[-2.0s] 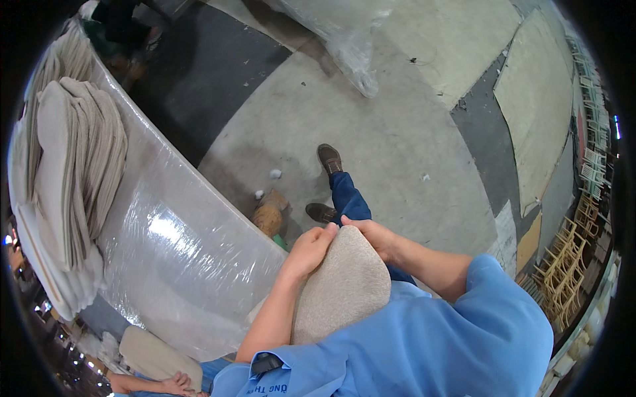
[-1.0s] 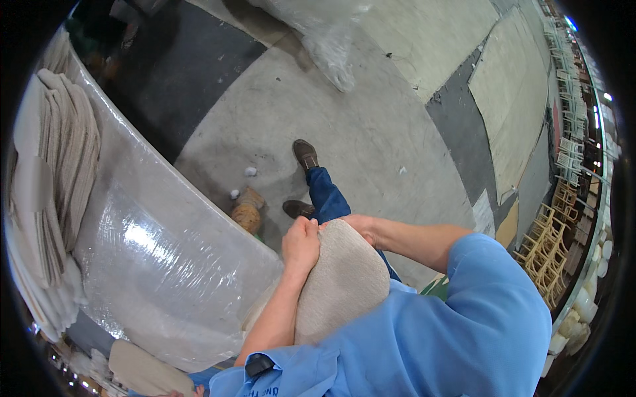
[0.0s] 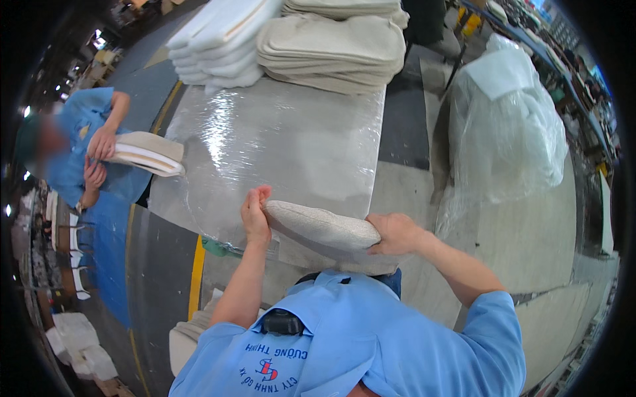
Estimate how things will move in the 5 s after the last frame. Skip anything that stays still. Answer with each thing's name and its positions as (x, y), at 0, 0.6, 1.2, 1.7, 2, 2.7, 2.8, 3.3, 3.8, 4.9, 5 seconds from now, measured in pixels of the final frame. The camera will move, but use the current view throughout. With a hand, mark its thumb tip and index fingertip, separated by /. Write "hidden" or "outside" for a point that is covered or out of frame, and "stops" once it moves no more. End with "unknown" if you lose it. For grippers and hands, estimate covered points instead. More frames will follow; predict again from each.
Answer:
beige fabric-covered chair cushion: (320, 230) (323, 175) (342, 247) (341, 253) (343, 259) (347, 259) (338, 261) (336, 269) (339, 273) (343, 279) (341, 281)
left hand: (250, 190)/(262, 189) (329, 147)/(348, 158) (346, 222)/(335, 216) (366, 212)/(354, 212) (362, 218)/(355, 215) (359, 220)/(356, 219) (351, 226)/(348, 224) (348, 231)/(342, 231) (345, 234)/(342, 232) (376, 252)/(364, 253) (376, 252)/(363, 254)
right hand: (373, 254)/(372, 226) (344, 244)/(353, 215) (385, 243)/(375, 232) (376, 243)/(370, 232) (368, 246)/(361, 238) (363, 240)/(354, 239) (356, 244)/(347, 245) (378, 252)/(362, 249) (369, 251)/(359, 255) (377, 255)/(371, 258) (371, 254)/(368, 258)

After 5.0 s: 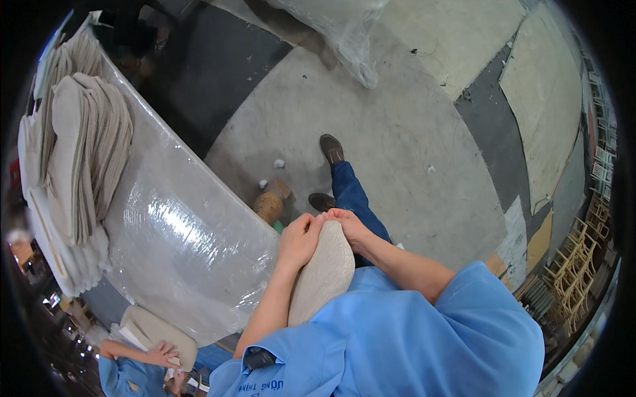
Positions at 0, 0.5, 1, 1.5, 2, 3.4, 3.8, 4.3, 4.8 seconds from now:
beige fabric-covered chair cushion: (323, 273) (307, 263) (285, 256) (303, 254) (282, 225) (309, 204) (296, 209) (291, 209) (279, 201)
left hand: (320, 218)/(315, 226) (274, 249)/(278, 232) (255, 247)/(257, 235) (272, 249)/(272, 247) (235, 233)/(240, 233) (249, 194)/(259, 201) (234, 198)/(244, 206) (240, 199)/(249, 206) (244, 222)/(256, 219)
right hand: (322, 212)/(323, 219) (313, 190)/(315, 198) (265, 162)/(262, 174) (295, 163)/(295, 174) (280, 178)/(275, 185) (300, 165)/(296, 174) (295, 170)/(292, 180) (285, 167)/(281, 180) (280, 155)/(275, 167)

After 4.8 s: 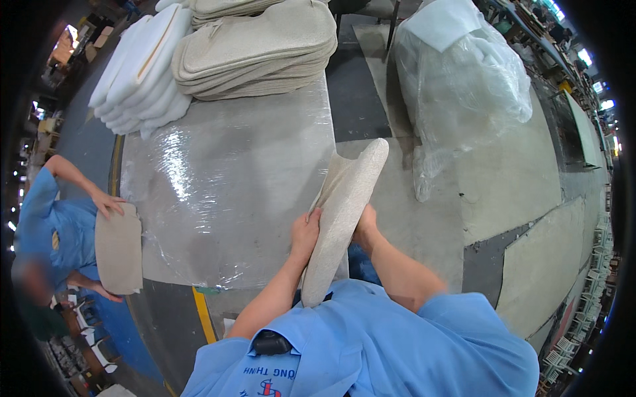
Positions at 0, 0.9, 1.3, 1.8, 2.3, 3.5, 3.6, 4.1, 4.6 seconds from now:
beige fabric-covered chair cushion: (340, 218) (346, 226) (342, 207) (354, 201) (359, 207) (296, 260) (295, 259) (292, 275) (305, 281)
left hand: (317, 209)/(316, 217) (320, 205)/(315, 216) (319, 208)/(324, 220) (329, 202)/(329, 213) (331, 208)/(331, 218) (233, 285)/(236, 284) (256, 302)/(258, 300) (275, 291)/(274, 275) (289, 304)/(282, 292)
right hand: (362, 192)/(346, 198) (348, 207)/(342, 210) (365, 185)/(357, 191) (357, 202)/(355, 205) (351, 208)/(349, 215) (321, 256)/(299, 239) (315, 252)/(296, 235) (305, 292)/(283, 270) (329, 292)/(305, 282)

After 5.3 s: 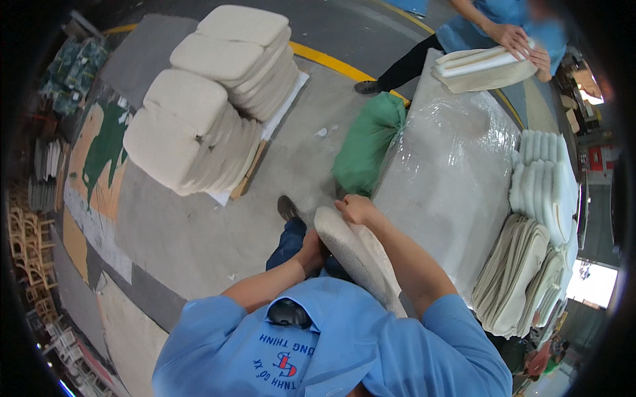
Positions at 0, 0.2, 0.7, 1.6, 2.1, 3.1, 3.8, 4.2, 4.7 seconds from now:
beige fabric-covered chair cushion: (361, 260) (362, 254) (357, 253) (357, 236) (429, 187) (415, 242) (439, 242) (424, 248) (408, 241)
left hand: (326, 222)/(336, 218) (332, 218)/(343, 211) (316, 220)/(337, 217) (311, 196)/(324, 206) (373, 221)/(375, 193) (281, 272)/(280, 258) (250, 347)/(256, 346) (212, 325)/(215, 322) (212, 294)/(213, 294)
right hand: (336, 202)/(345, 204) (336, 197)/(344, 204) (337, 199)/(342, 196) (359, 255)/(371, 225) (475, 212)/(476, 173) (436, 219)/(470, 209) (456, 211)/(471, 197) (449, 215)/(475, 203) (436, 220)/(467, 225)

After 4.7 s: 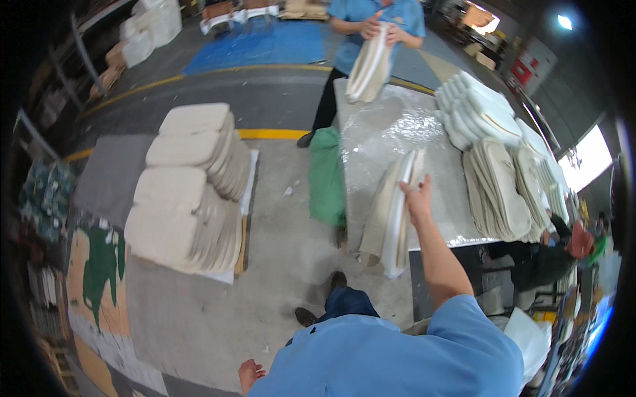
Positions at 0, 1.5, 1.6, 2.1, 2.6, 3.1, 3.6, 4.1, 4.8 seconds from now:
beige fabric-covered chair cushion: (393, 213) hidden (419, 228) (385, 211) (387, 206) (392, 193) (392, 192) (398, 186) (394, 195)
left hand: (252, 354)/(253, 356) (455, 138)/(467, 122) (467, 134)/(478, 118) (392, 152)/(392, 144) (397, 154)/(399, 150) (395, 156)/(398, 154) (398, 158)/(403, 161) (401, 157)/(405, 163) (403, 158)/(409, 158)
right hand: (400, 181)/(428, 174) (414, 150)/(422, 141) (417, 151)/(423, 143) (407, 163)/(403, 159) (404, 160)/(403, 165) (399, 161)/(406, 172) (415, 157)/(411, 163) (399, 147)/(393, 157) (404, 168)/(410, 160)

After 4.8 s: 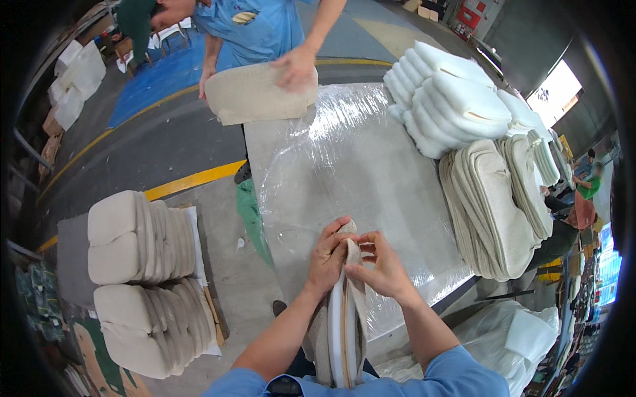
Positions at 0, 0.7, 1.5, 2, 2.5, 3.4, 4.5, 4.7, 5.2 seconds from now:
beige fabric-covered chair cushion: (340, 310) (373, 299) (330, 317) (320, 307) (323, 309) (331, 310) stops
left hand: (348, 241)/(357, 237) (352, 248)/(346, 226) (325, 233)/(323, 206) (310, 236)/(321, 209) (316, 230)/(325, 211) (327, 225)/(336, 225) (325, 243)/(332, 245) (321, 244)/(328, 245) (321, 247)/(328, 244)
right hand: (350, 265)/(360, 237) (363, 232)/(367, 218) (338, 239)/(349, 233) (320, 250)/(342, 242) (327, 249)/(339, 237) (344, 219)/(341, 226) (324, 225)/(320, 226) (331, 216)/(319, 217) (321, 216)/(317, 233)

